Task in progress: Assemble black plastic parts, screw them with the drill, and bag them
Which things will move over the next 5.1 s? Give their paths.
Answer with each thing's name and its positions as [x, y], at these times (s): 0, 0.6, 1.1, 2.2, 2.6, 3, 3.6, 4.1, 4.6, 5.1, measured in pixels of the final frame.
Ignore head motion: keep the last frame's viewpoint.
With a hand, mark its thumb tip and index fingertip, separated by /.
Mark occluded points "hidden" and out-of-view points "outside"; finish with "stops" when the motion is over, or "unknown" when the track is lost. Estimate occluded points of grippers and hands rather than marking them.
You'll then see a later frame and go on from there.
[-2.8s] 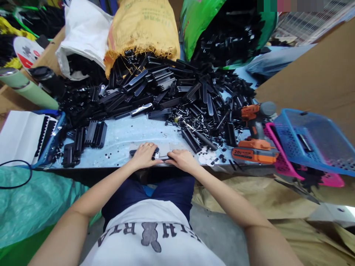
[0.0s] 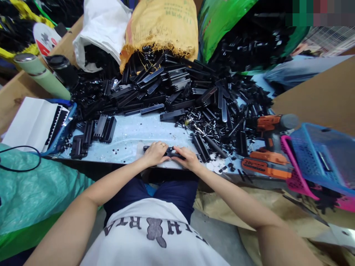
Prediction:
wide black plastic bar: [158, 149] [158, 151] [156, 154] [153, 123] [150, 122] stops
long black plastic arm: [177, 154] [175, 154] [171, 160] [156, 127] [150, 126] stops
wide black plastic bar: hidden hidden hidden [165, 111] [157, 137] [156, 147] [165, 144] [167, 144] [162, 145] [161, 149]
thin black plastic strip: hidden hidden hidden hidden hidden [98, 102] [155, 145] [158, 143] [155, 145] [148, 161]
left hand: [171, 159]/[169, 149] [168, 162]/[168, 148] [161, 150]/[152, 153] [151, 118]/[148, 111] [86, 103]/[88, 105] [101, 103]/[100, 99] [158, 147]/[161, 138] [159, 144]/[163, 136] [152, 144]/[156, 138] [154, 150]/[161, 146]
right hand: [174, 158]/[172, 147] [176, 159]/[173, 149] [174, 166]/[182, 162] [167, 117]/[166, 110] [159, 142]/[159, 134] [158, 150]/[156, 139] [164, 149]/[162, 135] [165, 149]/[164, 134] [162, 149]/[160, 138] [219, 130]/[220, 125]

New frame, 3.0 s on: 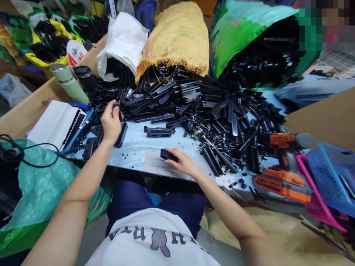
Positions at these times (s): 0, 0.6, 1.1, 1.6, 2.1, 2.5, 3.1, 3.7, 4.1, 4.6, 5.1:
wide black plastic bar: [170, 156] [179, 154] [183, 154] [177, 154] [172, 158] [175, 159] [169, 159] [167, 161] [172, 161] [172, 161] [166, 161]
thin black plastic strip: [116, 109] [167, 153] [171, 152] [166, 153] [157, 168] hidden hidden hidden hidden [155, 165] [153, 166]
left hand: [119, 110]/[118, 106] [169, 155]/[172, 147] [171, 153]/[174, 145] [163, 152]/[166, 147] [162, 158]/[170, 155] [164, 160]/[168, 156] [169, 162]/[172, 156] [174, 174]/[171, 162] [188, 137]/[189, 137] [158, 146]/[160, 145] [152, 153]/[154, 152]
right hand: [168, 159]/[166, 148] [175, 158]/[173, 144] [175, 158]/[175, 143] [172, 158]/[170, 147] [229, 144]/[230, 139] [252, 122]/[258, 117] [192, 174]/[194, 168] [186, 172]/[189, 169] [189, 173]/[191, 169] [196, 138]/[193, 138] [188, 147]/[187, 144]

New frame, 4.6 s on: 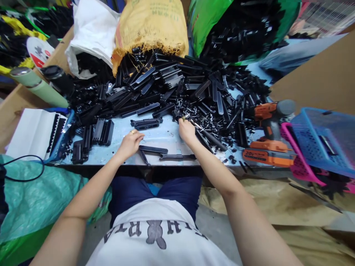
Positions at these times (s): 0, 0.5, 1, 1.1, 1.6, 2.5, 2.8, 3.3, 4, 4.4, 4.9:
wide black plastic bar: [154, 149] [151, 150] [151, 150] [152, 150] [158, 157] [148, 121] stops
long black plastic arm: [177, 157] [177, 157] [177, 157] [177, 157] [173, 162] [151, 125] stops
wide black plastic bar: hidden hidden hidden hidden hidden [156, 104] [148, 141] [149, 138] [160, 143] [159, 141] [155, 141]
thin black plastic strip: hidden hidden hidden hidden hidden hidden hidden [83, 95] [145, 152] [146, 145] [148, 143]
left hand: [144, 137]/[147, 136] [139, 146]/[142, 144] [139, 150]/[143, 145] [141, 152]/[144, 146] [161, 155]/[154, 154] [154, 129]/[155, 121] [82, 99]/[79, 98] [91, 105]/[88, 104] [150, 152]/[149, 144] [150, 150]/[148, 142] [154, 145]/[156, 138]
right hand: [183, 124]/[181, 124] [176, 134]/[174, 131] [165, 151]/[164, 149] [165, 155]/[164, 150] [176, 162]/[182, 158] [159, 111]/[157, 105] [152, 139]/[149, 136] [152, 136]/[153, 139] [162, 146]/[161, 138] [160, 144]/[158, 137] [158, 147]/[155, 135]

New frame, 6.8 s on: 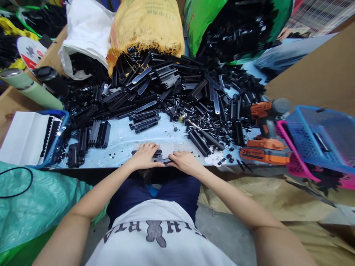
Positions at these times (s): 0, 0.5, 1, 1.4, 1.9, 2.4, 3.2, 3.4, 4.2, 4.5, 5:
wide black plastic bar: [147, 152] [146, 153] [154, 151] [154, 151] [149, 149] [150, 151] [153, 151] [156, 154] [140, 132] stops
long black plastic arm: [168, 160] [166, 155] [174, 156] [174, 156] [174, 156] [174, 156] [170, 154] [171, 157] [141, 136] stops
wide black plastic bar: hidden hidden hidden hidden hidden hidden hidden hidden hidden [164, 96] [159, 127]
left hand: [164, 165]/[161, 148] [162, 162]/[158, 151] [176, 129]/[177, 129] [136, 146]/[138, 143] [135, 146]/[138, 144] [137, 151]/[142, 146] [158, 159]/[160, 147] [160, 157]/[153, 153] [146, 138]/[150, 133] [93, 104]/[94, 102] [101, 102]/[101, 94]
right hand: [168, 164]/[172, 160] [167, 158]/[171, 154] [181, 137]/[183, 135] [186, 121]/[184, 121] [170, 133]/[170, 132] [167, 147]/[166, 147] [169, 159]/[166, 149] [173, 161]/[180, 155] [163, 99]/[155, 96] [164, 97]/[158, 96] [158, 121]/[156, 110]

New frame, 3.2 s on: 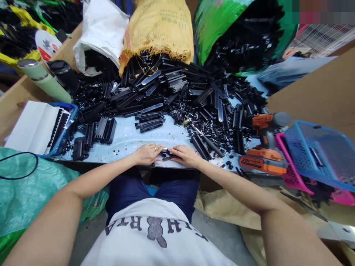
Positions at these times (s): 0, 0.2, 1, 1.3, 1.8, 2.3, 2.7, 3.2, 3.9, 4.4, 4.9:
wide black plastic bar: [158, 151] [161, 154] [146, 132] stops
long black plastic arm: [173, 156] [175, 159] [148, 136] stops
wide black plastic bar: hidden hidden hidden [172, 100] [167, 129] [164, 137] [164, 143] [160, 152] stops
thin black plastic strip: hidden hidden hidden hidden [110, 89] [154, 136] [157, 140] [157, 160] stops
left hand: [161, 160]/[164, 148] [165, 158]/[157, 153] [151, 138]/[155, 134] [103, 101]/[104, 99] [113, 99]/[113, 92] [157, 139]/[159, 130] [157, 141]/[160, 131] [152, 153]/[152, 149] [156, 151]/[153, 148] [155, 151]/[151, 150] [156, 147]/[155, 149]
right hand: [172, 160]/[170, 151] [177, 163]/[183, 158] [170, 103]/[163, 99] [172, 101]/[166, 99] [166, 123]/[164, 113] [162, 142]/[159, 129] [162, 146]/[162, 129] [160, 156]/[159, 150] stops

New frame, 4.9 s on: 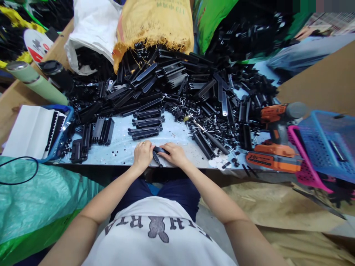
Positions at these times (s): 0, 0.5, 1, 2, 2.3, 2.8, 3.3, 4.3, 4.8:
wide black plastic bar: [160, 150] [160, 150] [168, 150] [159, 149] [161, 149] [160, 149] [159, 149] [148, 154] [148, 154]
left hand: [154, 145]/[154, 148] [153, 145]/[151, 149] [164, 152]/[167, 147] [155, 151]/[161, 146] [155, 151]/[162, 145] [155, 151]/[161, 146] [155, 151]/[161, 146] [164, 158]/[161, 148] [167, 166]/[163, 150]
right hand: [159, 153]/[159, 148] [157, 147]/[160, 151] [225, 103]/[226, 99] [246, 85]/[246, 92] [243, 91]/[241, 95] [243, 95]/[238, 94] [249, 89]/[250, 87] [175, 167]/[168, 162] [171, 163]/[174, 159]

